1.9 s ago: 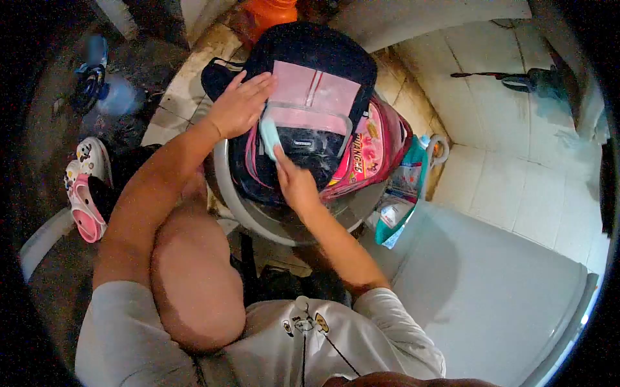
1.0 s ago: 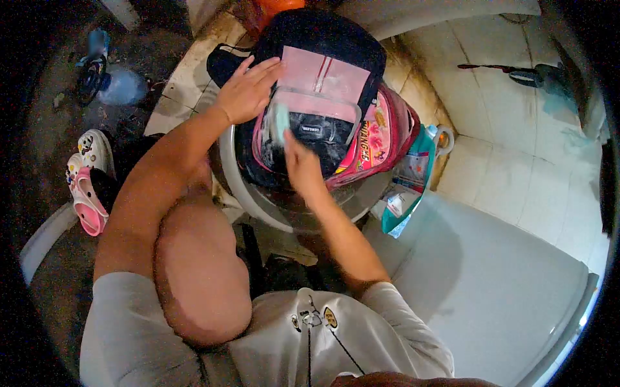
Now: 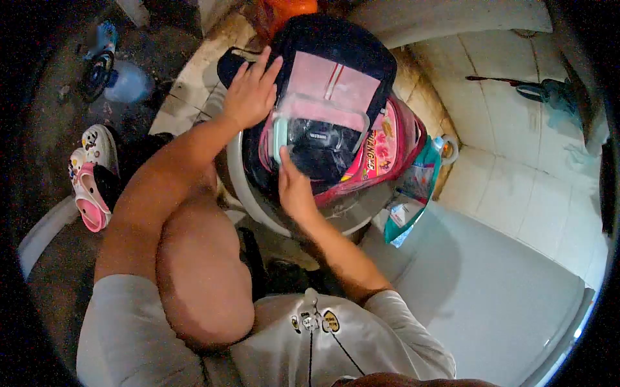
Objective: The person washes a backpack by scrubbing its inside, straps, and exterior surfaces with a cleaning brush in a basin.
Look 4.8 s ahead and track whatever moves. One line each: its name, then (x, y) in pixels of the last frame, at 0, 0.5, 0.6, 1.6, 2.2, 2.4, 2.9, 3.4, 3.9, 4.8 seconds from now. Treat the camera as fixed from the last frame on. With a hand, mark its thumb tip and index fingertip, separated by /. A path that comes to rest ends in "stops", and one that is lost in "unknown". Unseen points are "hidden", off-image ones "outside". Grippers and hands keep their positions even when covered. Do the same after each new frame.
mint green scrub brush: (280, 140) (296, 95) (288, 117) (296, 98) (283, 143) (294, 105) (281, 144) (285, 123) (291, 101) (299, 108)
right hand: (286, 161)/(287, 140) (292, 128)/(296, 110) (287, 146)/(290, 126) (289, 136)/(292, 117) (288, 163)/(288, 145) (290, 137)/(293, 119) (287, 154)/(289, 137) (289, 148)/(290, 129) (288, 133)/(293, 113) (310, 135)/(312, 117)

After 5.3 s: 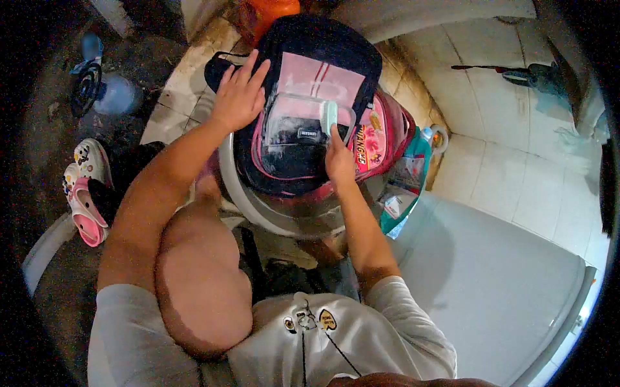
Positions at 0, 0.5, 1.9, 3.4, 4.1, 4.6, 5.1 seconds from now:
mint green scrub brush: (330, 119) (284, 116) (280, 106) (282, 103) (282, 107) (281, 127) (319, 145)
right hand: (323, 143)/(326, 125) (296, 142)/(299, 120) (278, 139)/(279, 121) (280, 137)/(284, 117) (283, 140)/(287, 117) (294, 153)/(296, 131) (322, 169)/(320, 151)

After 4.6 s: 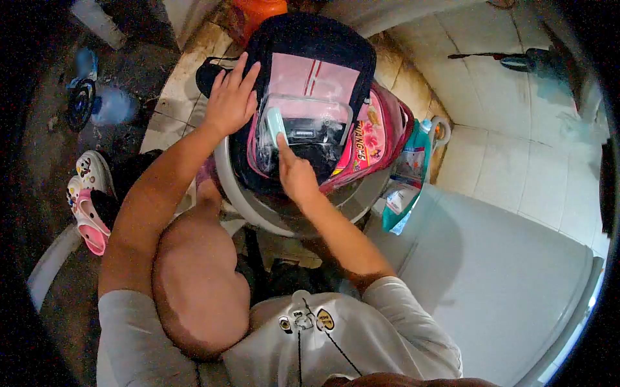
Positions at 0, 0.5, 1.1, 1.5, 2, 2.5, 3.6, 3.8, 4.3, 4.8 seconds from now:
mint green scrub brush: (276, 128) (315, 144) (274, 148) (287, 153) (343, 116) (344, 116) (347, 106) (339, 140) (344, 123) (348, 101)
right hand: (290, 153)/(291, 131) (320, 168)/(317, 150) (293, 173)/(291, 152) (305, 173)/(303, 156) (341, 144)/(343, 128) (342, 143)/(346, 126) (342, 132)/(349, 117) (336, 154)/(344, 138) (339, 140)/(346, 126) (338, 127)/(345, 113)

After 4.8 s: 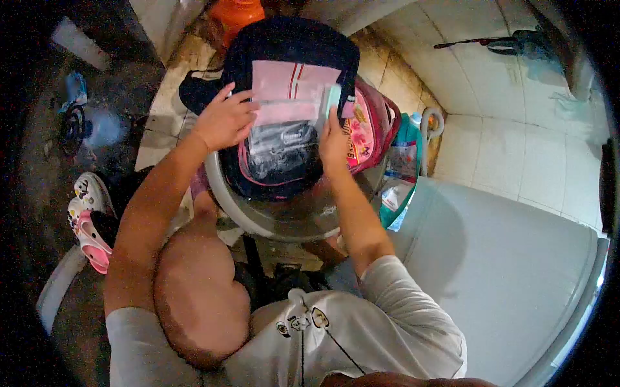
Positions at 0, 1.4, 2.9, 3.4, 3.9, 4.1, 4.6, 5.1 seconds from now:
mint green scrub brush: (333, 102) (330, 85) (293, 65) (260, 87) (264, 108) (266, 60) (268, 106) (310, 90)
left hand: (248, 123)/(252, 116) (249, 122)/(252, 116) (246, 124)/(254, 111) (242, 104)/(236, 66) unknown
right hand: (326, 129)/(332, 114) (324, 112)/(329, 96) (289, 100)/(293, 79) (267, 115)/(269, 93) (269, 127)/(271, 102) (266, 98)/(269, 75) (282, 129)/(283, 106) (313, 112)/(315, 93)

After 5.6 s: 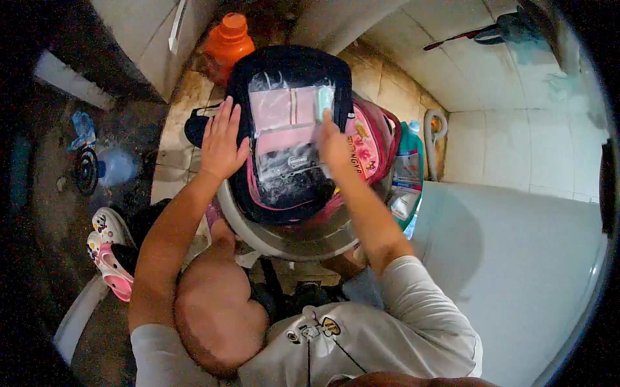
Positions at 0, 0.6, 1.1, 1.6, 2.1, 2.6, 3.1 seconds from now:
mint green scrub brush: (325, 104) (339, 114) (345, 118) (352, 70) (347, 78) (348, 99) (331, 56)
left hand: (244, 137)/(237, 102) (247, 135)/(242, 101) (246, 135)/(243, 102) (245, 136)/(240, 103) (247, 136)/(242, 103) (253, 115)/(248, 83) (260, 83)/(260, 70)
right hand: (317, 131)/(322, 111) (338, 136)/(343, 120) (343, 132)/(348, 118) (350, 94)/(356, 80) (346, 104)/(352, 89) (348, 123)/(352, 108) (331, 80)/(337, 70)

